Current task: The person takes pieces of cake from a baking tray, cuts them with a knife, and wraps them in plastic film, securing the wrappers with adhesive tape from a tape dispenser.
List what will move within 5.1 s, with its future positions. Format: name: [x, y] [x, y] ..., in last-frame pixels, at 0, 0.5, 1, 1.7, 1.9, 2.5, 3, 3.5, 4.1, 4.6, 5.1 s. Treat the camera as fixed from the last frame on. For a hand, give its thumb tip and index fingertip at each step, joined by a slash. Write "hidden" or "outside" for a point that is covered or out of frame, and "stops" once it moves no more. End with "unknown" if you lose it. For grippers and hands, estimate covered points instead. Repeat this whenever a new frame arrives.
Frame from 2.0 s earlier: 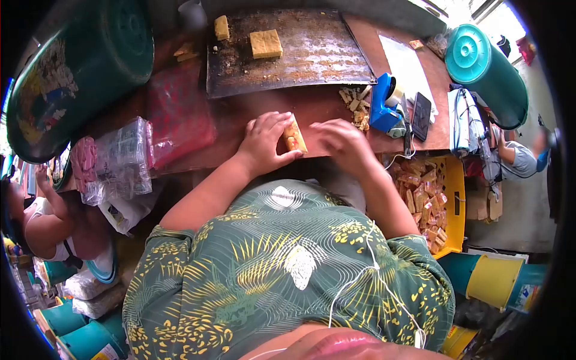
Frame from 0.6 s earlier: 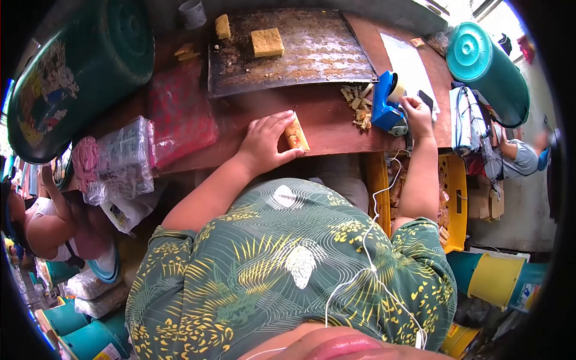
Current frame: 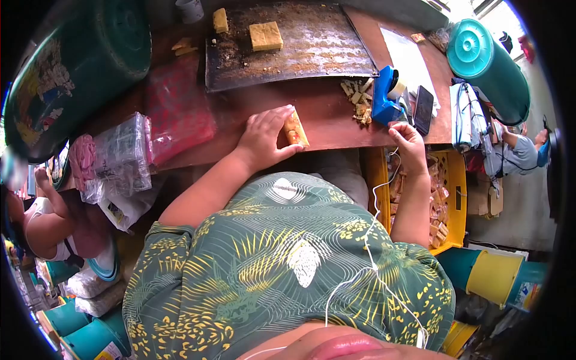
yellow cake slice: hidden hidden hidden hidden hidden hidden hidden hidden [249, 41] [350, 56] [350, 99]
yellow cake slice: hidden hidden hidden hidden hidden hidden hidden hidden [254, 23] [272, 48] [272, 48]
left hand: [298, 148]/[292, 112] [297, 149]/[291, 115] [296, 148]/[289, 114] [301, 145]/[291, 99] [300, 146]/[289, 95] [301, 153]/[294, 99] [306, 302]/[453, 194] outside/[428, 286] [184, 109]/[176, 113] [184, 107]/[176, 111] [185, 104]/[178, 107]
right hand: [392, 129]/[392, 129] [392, 120]/[392, 124] [361, 129]/[365, 130] [291, 125]/[303, 116] [288, 122]/[301, 117] [289, 138]/[292, 104] [479, 138]/[497, 124] [327, 102]/[323, 66] [257, 35]/[267, 19] [353, 69]/[352, 61] [362, 103]/[347, 97]

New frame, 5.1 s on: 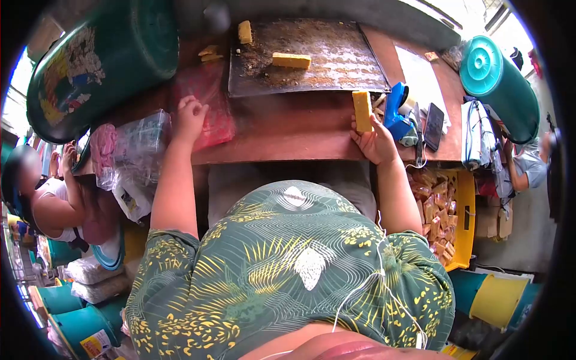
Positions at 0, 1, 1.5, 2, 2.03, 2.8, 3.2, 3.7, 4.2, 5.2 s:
yellow cake slice: [362, 112] [361, 112] [361, 112] [360, 112] [359, 112] [295, 128] stops
yellow cake slice: [292, 60] [292, 60] [292, 60] [292, 60] [292, 60] [292, 60] [292, 60] [287, 60] [287, 63] [300, 87]
clear plastic film sheet: hidden [203, 96] [205, 94] [290, 116] [298, 124] [295, 136] stops
left hand: [208, 107]/[200, 109] [201, 107]/[195, 111] [192, 104]/[192, 107] [310, 153]/[310, 137] [310, 155]/[311, 138] [275, 153]/[268, 120] [271, 116]/[270, 105] [268, 122]/[269, 118] [267, 108]/[261, 95] [303, 93]/[297, 69]
right hand: [373, 116]/[359, 110] [371, 116]/[357, 109] [371, 117]/[358, 110] [370, 118]/[358, 109] [369, 118]/[357, 108] [306, 135]/[295, 113] [313, 172]/[305, 159] [294, 59]/[294, 55] [290, 76]/[292, 54] [297, 102]/[301, 78]

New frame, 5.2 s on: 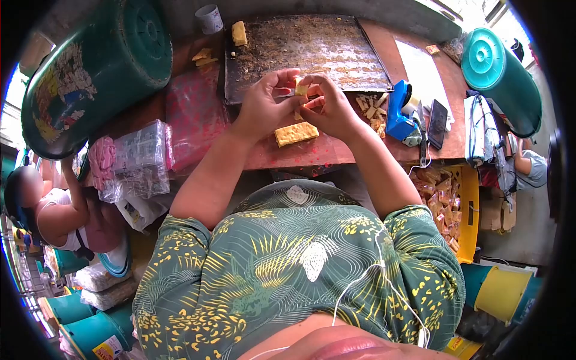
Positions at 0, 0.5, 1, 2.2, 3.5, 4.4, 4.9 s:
yellow cake slice: [296, 134] [296, 134] [296, 134] [296, 134] [296, 134] [305, 146] [307, 146]
yellow cake slice: [300, 93] [301, 86] [300, 82] [265, 75] stops
clear plastic film sheet: [301, 150] [301, 150] [301, 150] [301, 150] [291, 146] [306, 141] [309, 144]
left hand: [303, 99]/[295, 73] [301, 86]/[294, 63] [301, 86]/[295, 67] [253, 61]/[225, 50] [269, 116]/[267, 106] [300, 142]/[310, 118] [297, 149]/[303, 123]
right hand: [297, 109]/[301, 84] [297, 95]/[310, 71] [294, 97]/[305, 66] [312, 115]/[298, 91] [320, 177]/[308, 166] [320, 142]/[318, 132] [317, 145]/[322, 140]

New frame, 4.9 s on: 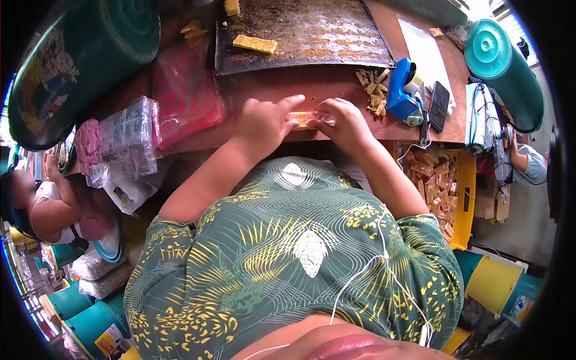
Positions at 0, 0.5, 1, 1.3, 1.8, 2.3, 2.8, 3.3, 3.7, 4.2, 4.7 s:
yellow cake slice: [303, 120] [298, 119] [298, 119] [297, 121] [297, 118] [300, 113] [304, 120] [303, 121] [303, 121] [305, 125] [312, 128]
clear plastic film sheet: [308, 117] [300, 112] [299, 118] [299, 120] [299, 118] [301, 115] [304, 120] [303, 121] [303, 121] [305, 125] [312, 128]
left hand: [293, 123]/[300, 95] [281, 118]/[286, 108] [263, 114]/[259, 111] [267, 132]/[271, 125] [287, 141]/[274, 112] [292, 122]/[298, 99] [303, 137]/[301, 99] [301, 136]/[301, 100] [301, 135]/[302, 100] [290, 131]/[300, 107] [296, 134]/[295, 116]
right hand: [315, 119]/[320, 114] [318, 119]/[315, 113] [329, 112]/[332, 107] [326, 135]/[320, 126] [314, 143]/[320, 121] [306, 147]/[304, 141] [425, 96]/[434, 90] [414, 94]/[416, 103] [350, 125]/[356, 125] [321, 108]/[333, 89] [420, 87]/[411, 94]

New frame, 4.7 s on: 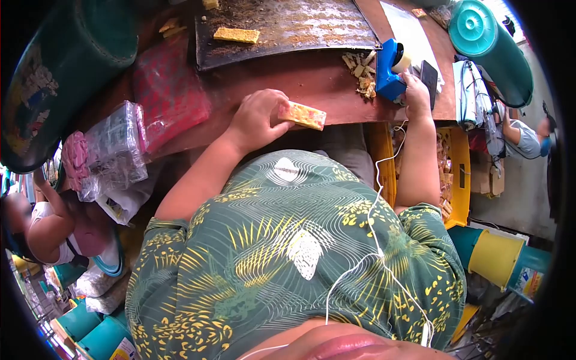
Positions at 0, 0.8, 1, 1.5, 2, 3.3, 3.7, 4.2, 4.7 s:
yellow cake slice: [302, 115] [297, 118] [295, 118] [372, 104] hidden hidden hidden hidden hidden
small yellow cake chunk: [211, 4] [211, 4] [211, 4] [211, 4] [211, 4] [211, 4] [291, 24] [285, 26] [285, 25]
clear plastic film sheet: [302, 115] [293, 117] [290, 117] [372, 104] hidden hidden hidden hidden hidden
clear plastic film sheet: hidden hidden hidden hidden [172, 85] [184, 81] stops
left hand: [286, 123]/[284, 104] [290, 127]/[284, 108] [289, 129]/[281, 111] [254, 106]/[244, 95] [185, 90]/[170, 88] [176, 87]/[170, 93] [176, 86]/[170, 92] stops
right hand: [408, 67]/[399, 75] [269, 117]/[282, 111] [289, 118]/[308, 114] [373, 124]/[383, 107] [349, 22]/[373, 26] [345, 18]/[345, 8] [301, 36]/[289, 6] [295, 34]/[276, 18] [295, 35]/[278, 16]

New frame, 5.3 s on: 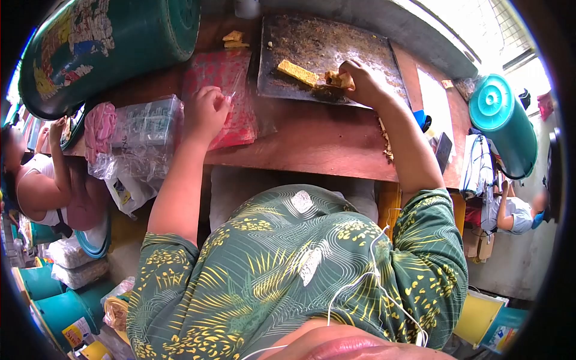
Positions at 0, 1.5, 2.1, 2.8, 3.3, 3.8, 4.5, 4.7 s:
yellow cake slice: [297, 73] [297, 73] [297, 73] [309, 71] [309, 68] [348, 75] stops
small yellow cake chunk: [340, 80] [378, 56] [368, 56] [372, 60] stops
right hand: [346, 91]/[340, 72] [377, 57]/[383, 40] [358, 73]/[357, 62] [324, 67]/[320, 54] [313, 76]/[313, 60] [360, 84]/[361, 72] stops

